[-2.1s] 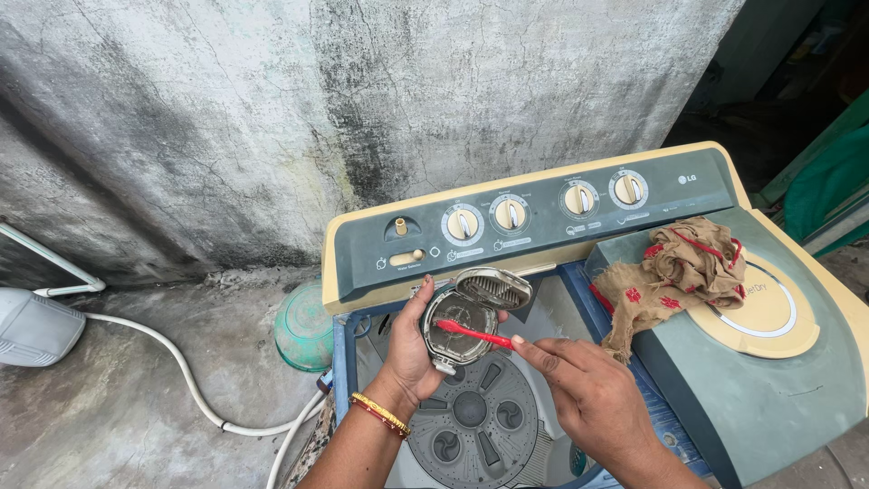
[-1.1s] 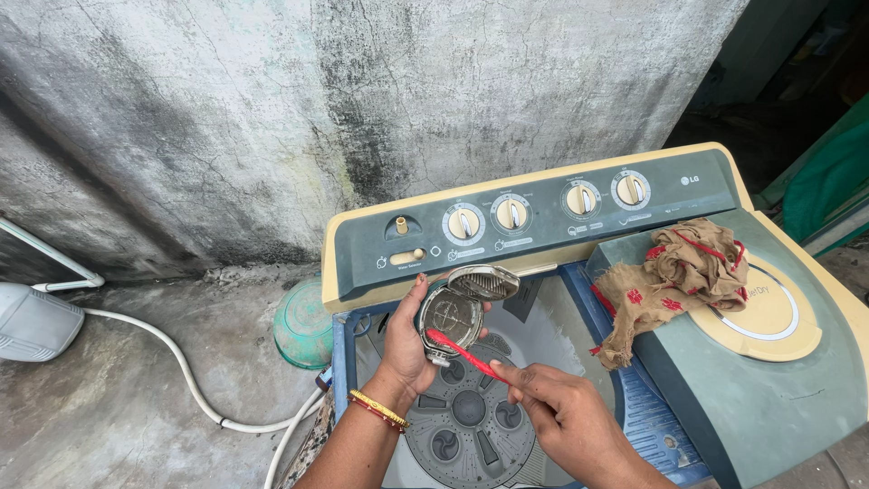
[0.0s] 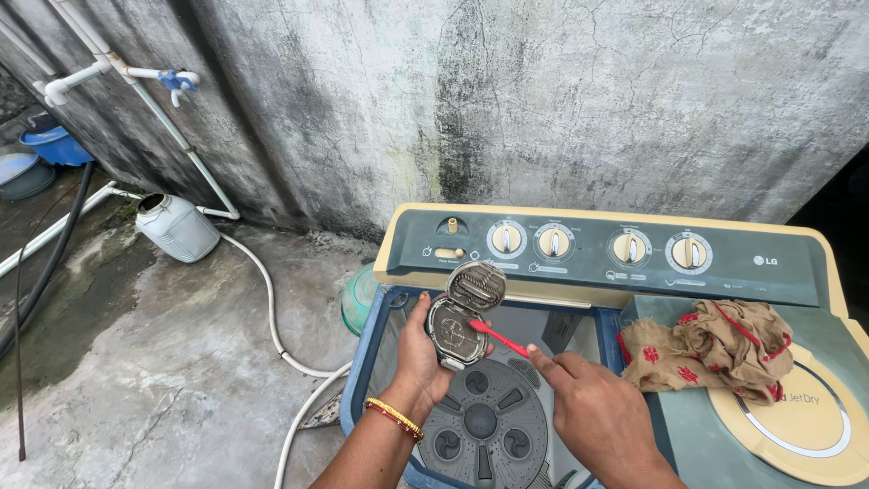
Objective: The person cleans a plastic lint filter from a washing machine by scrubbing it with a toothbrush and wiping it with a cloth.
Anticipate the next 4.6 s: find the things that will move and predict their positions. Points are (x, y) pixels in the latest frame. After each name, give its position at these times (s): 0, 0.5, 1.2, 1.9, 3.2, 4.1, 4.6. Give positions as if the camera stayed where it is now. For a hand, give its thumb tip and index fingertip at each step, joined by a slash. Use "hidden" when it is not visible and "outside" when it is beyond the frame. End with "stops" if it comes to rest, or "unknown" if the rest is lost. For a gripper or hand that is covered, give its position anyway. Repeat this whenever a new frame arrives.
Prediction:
round hinged lint filter: (463, 319) (455, 312) (458, 310) (459, 306) (464, 303) (467, 308) (472, 291)
red toothbrush: (505, 341) (490, 330) (502, 345) (495, 341) (479, 348) (503, 307) (504, 311)
left hand: (423, 293)/(467, 294) (419, 290)/(452, 294) (422, 285)/(453, 277) (420, 288)/(454, 277) (428, 280)/(466, 281) (441, 285)/(463, 280) (456, 289)/(457, 284)
right hand: (560, 387)/(527, 345) (547, 369)/(511, 331) (539, 359)/(519, 347) (528, 367)/(509, 347) (521, 371)/(498, 352) (547, 344)/(522, 311) (560, 340)/(528, 311)

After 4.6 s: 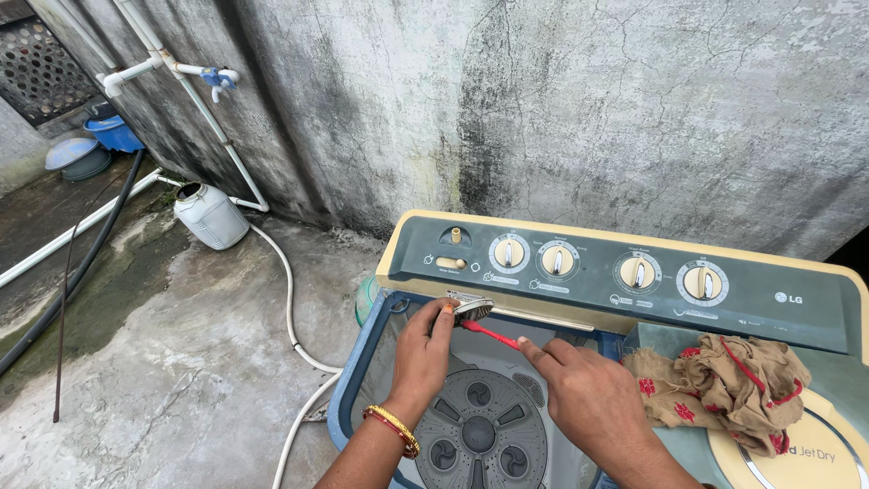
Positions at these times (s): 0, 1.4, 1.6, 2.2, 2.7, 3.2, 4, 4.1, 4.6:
round hinged lint filter: (466, 311) (445, 334) (437, 332) (449, 342) (447, 337) (441, 332) (469, 356) (468, 356) (482, 358)
red toothbrush: (496, 336) (486, 344) (515, 343) (501, 330) (485, 344) (476, 360) (468, 364) (463, 368) (534, 294)
left hand: (447, 308)/(452, 302) (404, 289)/(459, 288) (393, 290)/(447, 284) (414, 295)/(465, 291) (414, 295)/(457, 293) (400, 294)/(437, 292) (439, 306)/(473, 313) (437, 309)/(474, 316) (454, 317)/(488, 327)
right hand: (551, 372)/(520, 338) (544, 378)/(519, 342) (550, 372)/(534, 353) (545, 366)/(531, 335) (529, 377)/(512, 349) (536, 391)/(511, 361) (485, 393)/(485, 351) (481, 394)/(485, 354) (539, 326)/(532, 316)

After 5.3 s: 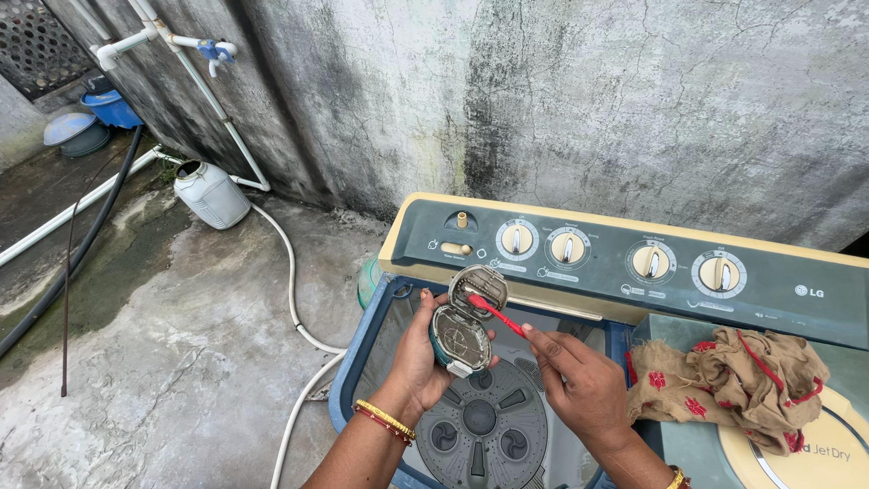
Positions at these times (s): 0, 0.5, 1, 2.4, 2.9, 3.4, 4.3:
round hinged lint filter: (464, 323) (469, 325) (461, 327) (454, 319) (457, 318) (463, 322) (444, 315)
red toothbrush: (502, 318) (492, 325) (510, 328) (499, 326) (500, 350) (501, 335) (504, 326)
left hand: (423, 291)/(469, 297) (427, 294)/(464, 296) (430, 297)/(457, 298) (406, 295)/(453, 298) (413, 287)/(453, 292) (422, 289)/(458, 294) (400, 290)/(437, 296)
right hand: (533, 352)/(524, 324) (519, 370)/(511, 338) (549, 360)/(535, 340) (537, 357)/(526, 332) (525, 366)/(501, 355) (526, 373)/(515, 352) (536, 368)/(522, 330)

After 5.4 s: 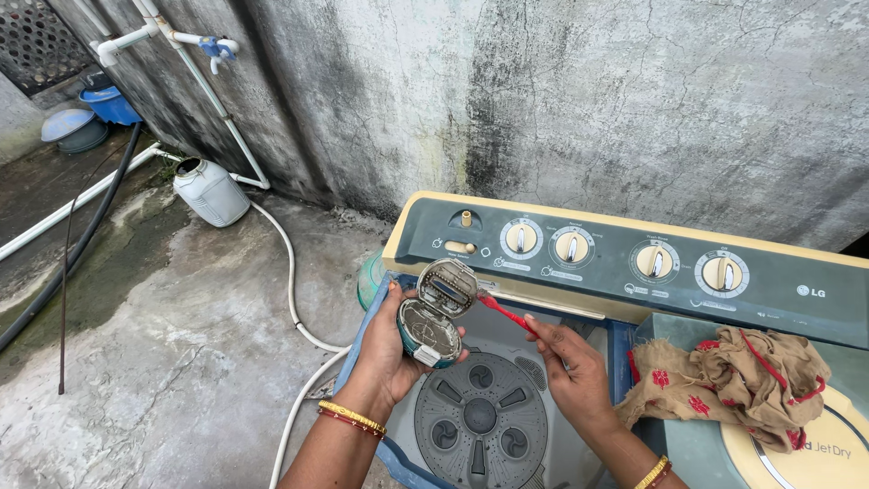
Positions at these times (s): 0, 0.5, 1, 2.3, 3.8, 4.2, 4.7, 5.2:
round hinged lint filter: (434, 316) (434, 319) (445, 313) (440, 294) (474, 296) (477, 303) stops
red toothbrush: (511, 315) (507, 313) (473, 312) (524, 318) (493, 329) (470, 304) (473, 316) (487, 324)
left hand: (392, 284)/(433, 293) (394, 287)/(440, 295) (407, 287)/(437, 290) (402, 256)/(441, 263) (443, 262)/(479, 272) (448, 266)/(484, 281) (450, 271)/(484, 288) (448, 271)/(480, 287)
right hand: (539, 349)/(528, 319) (539, 346)/(523, 318) (527, 353)/(499, 313) (562, 366)/(550, 339) (529, 386)/(517, 342) (515, 353)/(493, 314) (516, 360)/(501, 326) (524, 372)/(512, 338)

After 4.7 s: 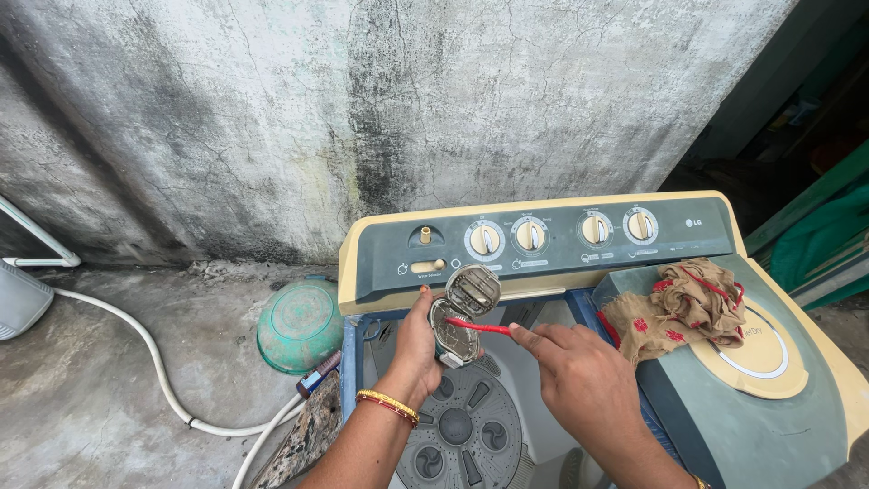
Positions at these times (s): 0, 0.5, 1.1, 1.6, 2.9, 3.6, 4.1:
round hinged lint filter: (460, 318) (454, 318) (456, 319) (462, 320) (470, 287) (461, 292) (461, 295)
red toothbrush: (482, 327) (491, 331) (485, 336) (481, 321) (496, 324) (485, 350) (500, 339)
left hand: (422, 289)/(457, 297) (419, 290)/(449, 297) (421, 290)/(453, 298) (424, 290)/(458, 304) (450, 265)/(475, 256) (432, 275)/(466, 251) (440, 281)/(472, 261)
right hand: (540, 354)/(514, 328) (546, 362)/(519, 336) (540, 369)/(514, 341) (534, 359)/(507, 324) (548, 373)/(527, 339) (532, 389)/(508, 367) (550, 382)/(530, 358)

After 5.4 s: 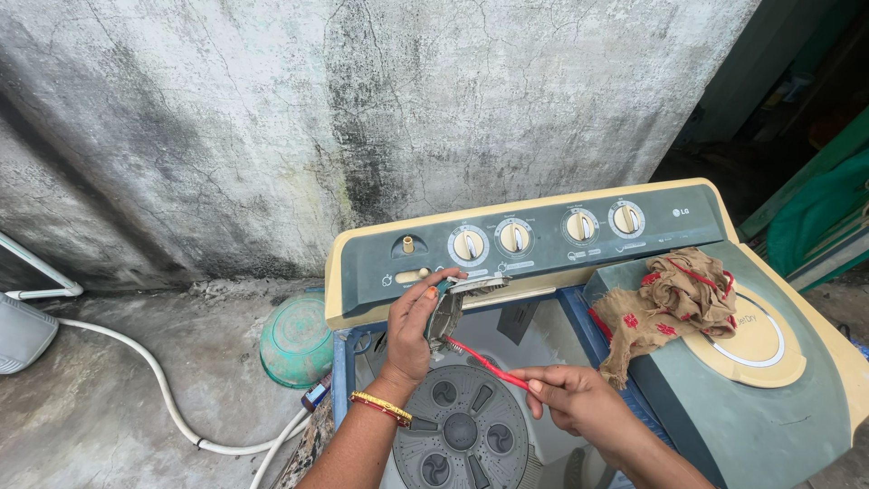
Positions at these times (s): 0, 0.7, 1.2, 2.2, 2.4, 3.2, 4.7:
round hinged lint filter: (451, 307) (455, 308) (443, 309) (429, 295) (422, 289) (423, 293) (468, 315)
red toothbrush: (489, 367) (488, 326) (495, 353) (487, 334) (484, 348) (484, 352) (486, 358)
left hand: (432, 291)/(459, 274) (433, 295)/(457, 282) (416, 292)/(445, 273) (387, 291)/(420, 263) (381, 288)/(415, 261) (382, 285)/(417, 264) (423, 292)/(469, 276)
right hand: (533, 388)/(511, 374) (549, 361)/(523, 334) (541, 381)/(522, 367) (508, 381)/(503, 348) (505, 397)/(500, 362) (510, 400)/(503, 365) (534, 392)/(514, 362)

